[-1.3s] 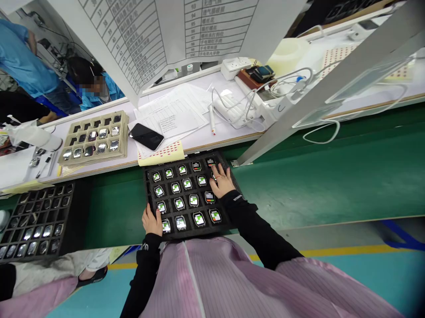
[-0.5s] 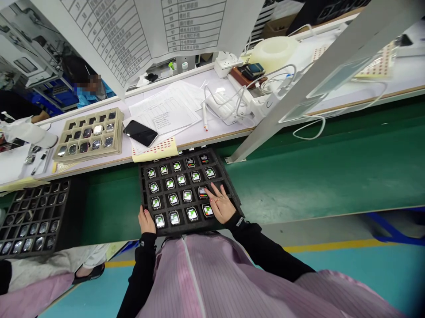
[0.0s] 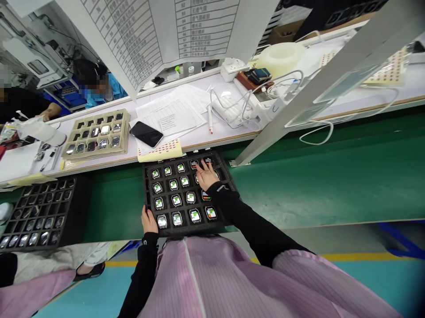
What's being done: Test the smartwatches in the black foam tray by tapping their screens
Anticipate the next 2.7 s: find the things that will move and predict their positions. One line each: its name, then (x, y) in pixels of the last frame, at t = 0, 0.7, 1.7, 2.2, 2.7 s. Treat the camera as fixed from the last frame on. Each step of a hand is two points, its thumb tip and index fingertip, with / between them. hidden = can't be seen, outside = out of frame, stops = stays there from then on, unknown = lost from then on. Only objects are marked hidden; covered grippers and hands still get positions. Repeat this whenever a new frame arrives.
right hand: (197, 173)/(196, 165) (217, 208)/(209, 194) (211, 194)/(220, 175) (213, 188)/(221, 172) (210, 173)/(217, 155)

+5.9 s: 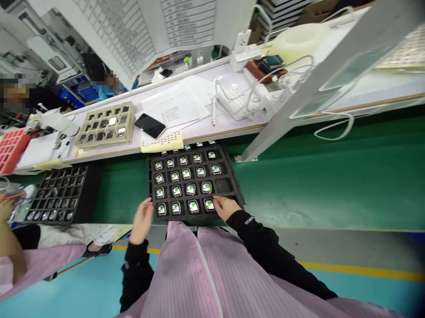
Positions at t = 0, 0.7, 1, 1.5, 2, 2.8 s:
smartwatch with silver case: (161, 209) (164, 208) (165, 209) (170, 199) (186, 193) (189, 198)
smartwatch with light metal case: (209, 205) (208, 206) (207, 206) (203, 195) (205, 193) (203, 196)
right hand: (213, 200)/(211, 201) (211, 199)/(209, 200) (209, 201)/(207, 204) (202, 188)/(199, 190) (203, 191)/(199, 185) (199, 200)/(197, 189)

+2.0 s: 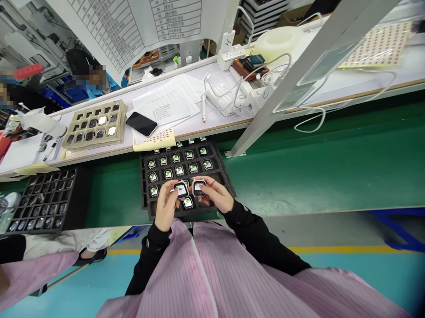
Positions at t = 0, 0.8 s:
left hand: (177, 189)/(177, 182) (183, 195)/(181, 188)
right hand: (197, 185)/(192, 180) (193, 194)/(191, 184)

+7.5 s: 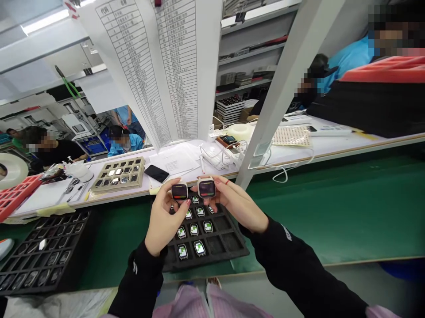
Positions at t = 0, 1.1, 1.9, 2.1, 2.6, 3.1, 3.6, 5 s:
smartwatch with silver case: (179, 192) (175, 189) (137, 178) (129, 176) (151, 201) (169, 217) (180, 222) (191, 227)
smartwatch with light metal case: (207, 188) (197, 189) (182, 202) (183, 202) (191, 200) (209, 232) (212, 241) hidden
left hand: (189, 200)/(179, 180) (182, 196)/(174, 176) (149, 185)/(136, 164) (142, 179)/(127, 161) (161, 205)/(149, 189) (177, 225)/(168, 206) (187, 231)/(179, 212) (200, 243)/(192, 219)
right hand: (212, 179)/(197, 178) (198, 197)/(190, 176) (185, 208)/(183, 184) (188, 204)/(185, 185) (195, 200)/(187, 187) (206, 241)/(206, 225) (212, 242)/(212, 230) (198, 236)/(192, 234)

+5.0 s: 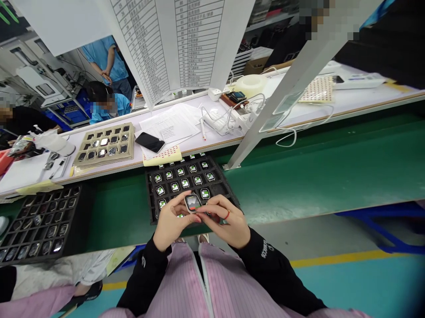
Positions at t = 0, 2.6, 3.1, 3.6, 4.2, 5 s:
smartwatch with silver case: (193, 202) (50, 84) (46, 78) (137, 146) (192, 196) (186, 200)
left hand: (204, 218)/(192, 192) (73, 98)/(39, 59) (67, 88)/(38, 52) (148, 156)/(134, 129) (201, 204)/(192, 177) (195, 208)/(187, 184)

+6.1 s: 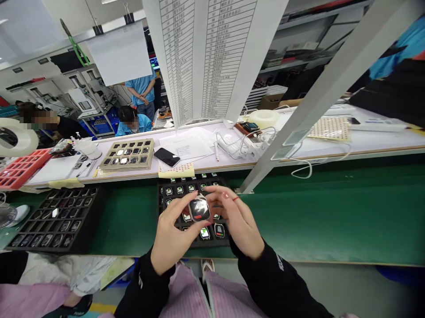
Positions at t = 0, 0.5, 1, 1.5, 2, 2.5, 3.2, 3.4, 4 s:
smartwatch with silver case: (199, 209) (203, 208) (206, 207) (207, 207) (204, 206) (170, 233) stops
left hand: (207, 221)/(198, 193) (203, 216)/(203, 190) (210, 220)/(207, 191) (209, 219)/(208, 191) (208, 220)/(205, 192) (172, 238)/(169, 224) (181, 233)/(179, 224) (187, 234)/(185, 223) (195, 244)/(193, 226)
right hand: (221, 193)/(205, 191) (199, 215)/(196, 196) (209, 207)/(198, 195) (213, 210)/(200, 196) (210, 204)/(197, 197) (222, 232)/(218, 230) (221, 225)/(221, 226) (219, 223)/(218, 225) (204, 226)/(205, 230)

